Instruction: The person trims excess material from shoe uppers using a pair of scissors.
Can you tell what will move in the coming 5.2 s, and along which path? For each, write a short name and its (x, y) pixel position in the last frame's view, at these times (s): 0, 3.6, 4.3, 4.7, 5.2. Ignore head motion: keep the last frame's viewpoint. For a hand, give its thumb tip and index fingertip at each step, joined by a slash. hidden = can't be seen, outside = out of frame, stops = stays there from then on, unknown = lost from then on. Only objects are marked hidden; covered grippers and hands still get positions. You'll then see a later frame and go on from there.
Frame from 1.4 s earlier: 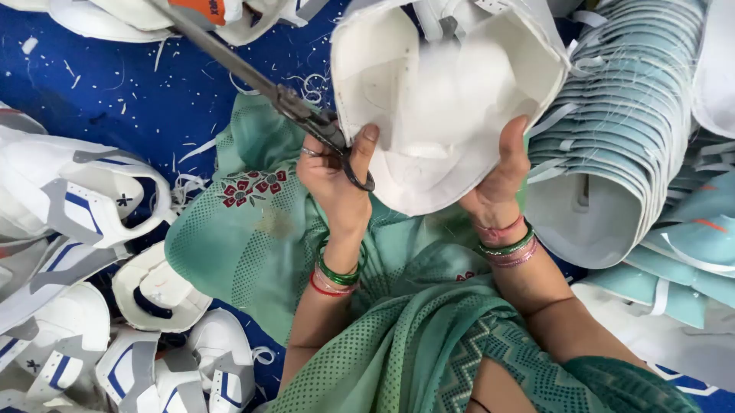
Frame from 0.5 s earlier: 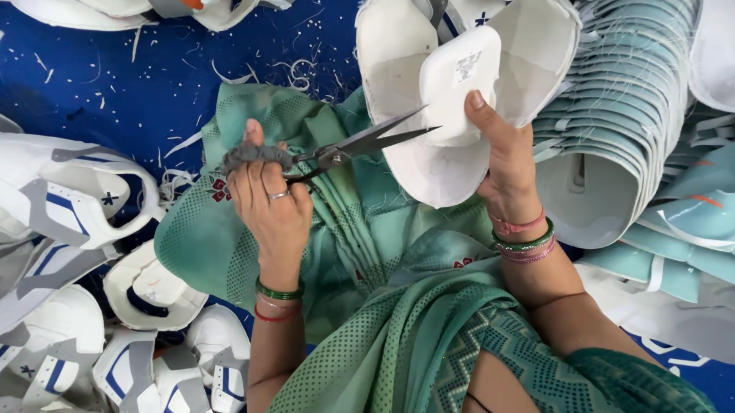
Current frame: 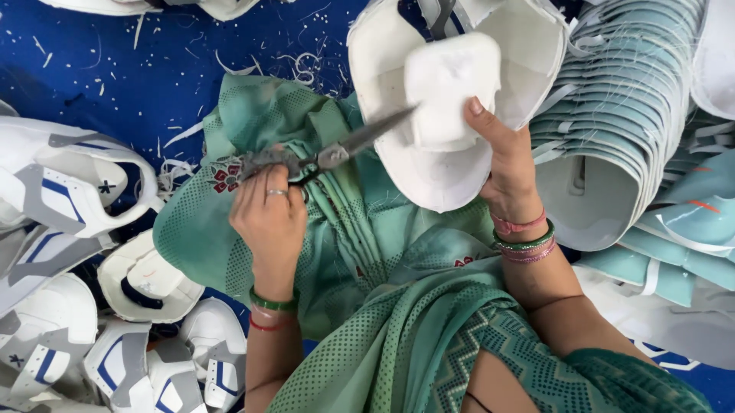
large metal scissors: (331, 157) (158, 137) (250, 128) (325, 103) (348, 156)
white shoe upper with grey and blue trim: hidden outside outside outside (469, 120)
left hand: (281, 186)/(276, 169) (202, 162)/(187, 152) (278, 169)/(270, 150) (333, 162)/(330, 126) (363, 207)/(364, 185)
right hand: (471, 108)/(476, 71) outside outside (456, 85)/(458, 62) (504, 134)/(507, 121)

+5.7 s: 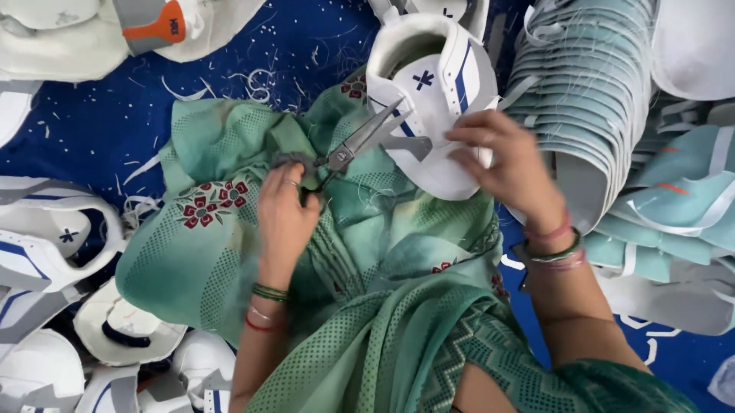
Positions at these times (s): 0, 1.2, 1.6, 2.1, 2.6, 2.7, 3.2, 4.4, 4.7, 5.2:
large metal scissors: (340, 157) (346, 149) (359, 159) (367, 162) (347, 153) (346, 148) (338, 161) (331, 157) (329, 165) (364, 121)
white shoe upper with grey and blue trim: (434, 103) (439, 95) (440, 94) (443, 92) (443, 92) (446, 86) (441, 103) (436, 93) (419, 84) (450, 92)
left hand: (311, 195)/(300, 167) (321, 185)/(312, 164) (320, 187)/(316, 162) (330, 189)/(329, 169) (327, 181)/(326, 166) (325, 181)/(324, 165) (328, 187)/(324, 168) (321, 188)/(312, 169) (348, 187)/(320, 163) (393, 152)/(376, 151)
right hand: (456, 151)/(456, 129) (435, 157)/(432, 144) (445, 133)/(448, 129) (509, 91)/(531, 70) (500, 51)/(515, 39) (481, 88)/(496, 58) (501, 110)/(518, 78) (384, 109)/(392, 57) (418, 95)/(430, 46) (562, 62)/(580, 44)

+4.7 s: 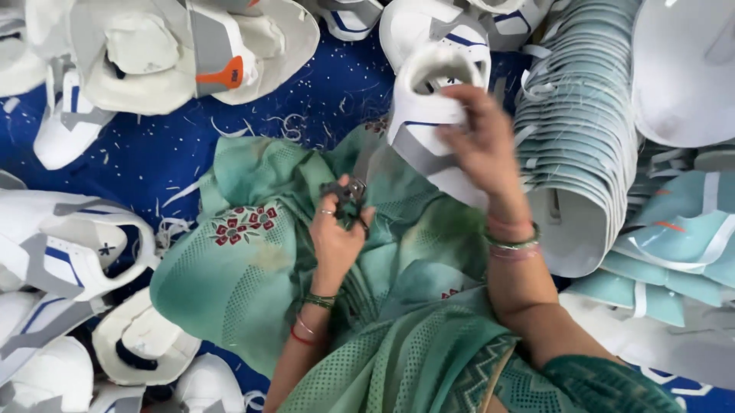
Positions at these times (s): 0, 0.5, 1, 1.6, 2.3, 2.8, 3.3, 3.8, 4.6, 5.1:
large metal scissors: (356, 187) (388, 151) (361, 165) (364, 173) (384, 183) (368, 111) (268, 114) (263, 167) (335, 190) (304, 202)
white shoe upper with grey and blue trim: (442, 120) (464, 131) (457, 115) (454, 119) (463, 119) (459, 116) (395, 109) (391, 126) (435, 101) (453, 120)
left hand: (372, 208)/(348, 185) (413, 180)/(397, 179) (365, 202)/(347, 174) (328, 197)/(325, 173) (347, 200)/(346, 185) (393, 144)/(363, 126) (339, 137)/(319, 136) (322, 186)/(297, 179) (286, 219)/(283, 202) (303, 231)/(293, 200)
right hand: (442, 129)/(455, 89) (566, 109)/(580, 95) (431, 141)/(430, 136) (455, 147)/(449, 138) (453, 143)/(455, 143) (429, 174)/(430, 167) (450, 189)/(441, 166) (458, 143)/(419, 119) (457, 173)/(481, 108) (534, 119)/(464, 109)

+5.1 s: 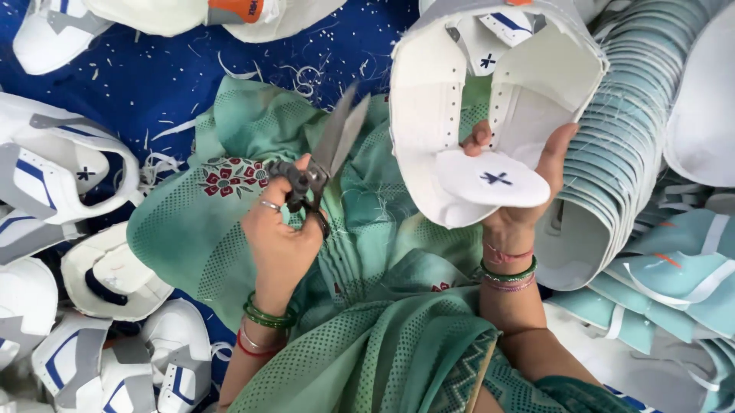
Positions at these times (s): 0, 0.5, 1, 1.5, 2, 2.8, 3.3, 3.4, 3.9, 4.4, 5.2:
large metal scissors: (317, 174) (329, 185) (280, 161) (383, 179) (364, 191) (258, 101) (317, 117) (299, 139) (378, 213) (322, 197) (200, 212)
white shoe upper with grey and blue trim: (488, 115) (495, 110) (542, 106) (515, 118) (493, 120) (387, 203) (397, 145) (433, 127) (464, 114) (471, 101) hidden
left hand: (310, 205)/(306, 170) (322, 212)/(313, 194) (336, 189)/(318, 185) (363, 234)/(358, 185) (358, 231)/(355, 211) (319, 183)/(321, 152) (377, 194)/(359, 167) (356, 206)/(344, 171) (355, 264)/(345, 221) (360, 242)/(347, 217) (54, 335)/(24, 330)
right hand: (579, 130)/(504, 105) (577, 129)/(503, 102) (609, 133)/(538, 103) (590, 141)/(512, 122) (576, 141)/(513, 103) (445, 181)/(449, 136) (433, 172)/(408, 143) (453, 158)/(439, 120) (483, 143)/(485, 112) (482, 138)/(489, 103) (407, 161)/(391, 139)

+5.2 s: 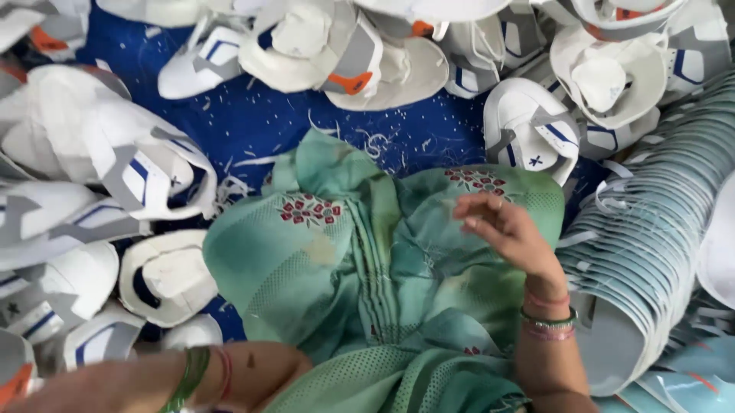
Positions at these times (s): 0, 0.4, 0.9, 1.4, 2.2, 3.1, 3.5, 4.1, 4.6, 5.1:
large metal scissors: (298, 224) (238, 215) (427, 213) (442, 179) (431, 213) (450, 238) (472, 236) (432, 225) (442, 229) (448, 229)
white shoe upper with grey and blue trim: (431, 7) outside (601, 94) (643, 192) (524, 209) (518, 209) (515, 210) (523, 204) (524, 207) (519, 205)
left hand: (126, 301)/(105, 290) (297, 246)/(289, 220) (428, 276)/(432, 236) (443, 234)/(449, 215) (399, 229)/(408, 206) (409, 238)/(417, 223) (431, 232)/(440, 218) (405, 248)/(408, 225) (408, 247)/(411, 226) (413, 244)/(419, 223)
right hand: (467, 225)/(456, 204) (456, 8)/outside (580, 157)/(569, 158) (643, 255)/(638, 265) (515, 253)/(523, 234) (539, 242)/(540, 241) (551, 239)/(548, 241) (530, 213)/(539, 206) (636, 236)/(654, 224) (546, 214)/(547, 213)

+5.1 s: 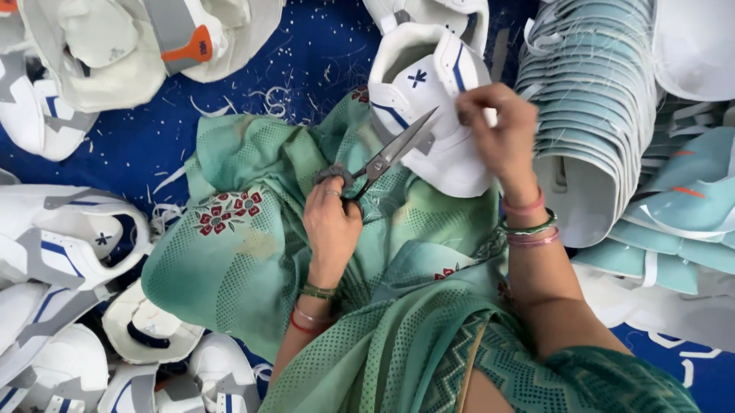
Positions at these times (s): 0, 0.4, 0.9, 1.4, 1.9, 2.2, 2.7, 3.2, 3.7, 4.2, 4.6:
large metal scissors: (376, 168) (390, 153) (387, 149) (346, 166) (372, 121) (379, 118) (368, 160) (368, 165) (374, 170) (366, 123) (373, 136)
white shoe upper with grey and blue trim: (433, 106) (437, 107) (437, 105) (430, 92) (453, 86) (456, 85) (457, 80) (458, 80) (460, 78) (449, 89) (450, 91)
left hand: (347, 200)/(341, 177) (350, 175)/(350, 157) (351, 181)/(347, 163) (377, 193)/(344, 173) (403, 154)/(389, 144) (399, 158)/(384, 148) (340, 194)/(329, 168) (337, 199)/(332, 176) (347, 200)/(343, 177) (393, 157)/(379, 150) (401, 167)/(387, 161)
right hand: (463, 103)/(463, 102) (489, 106)/(491, 105) (548, 90)/(579, 77) (438, 125)/(457, 80) (556, 95)/(565, 82) (424, 141)/(411, 117) (439, 99)/(439, 100) (445, 96)/(447, 98) (451, 90)/(456, 94) (520, 165)/(517, 155) (521, 112)/(524, 103)

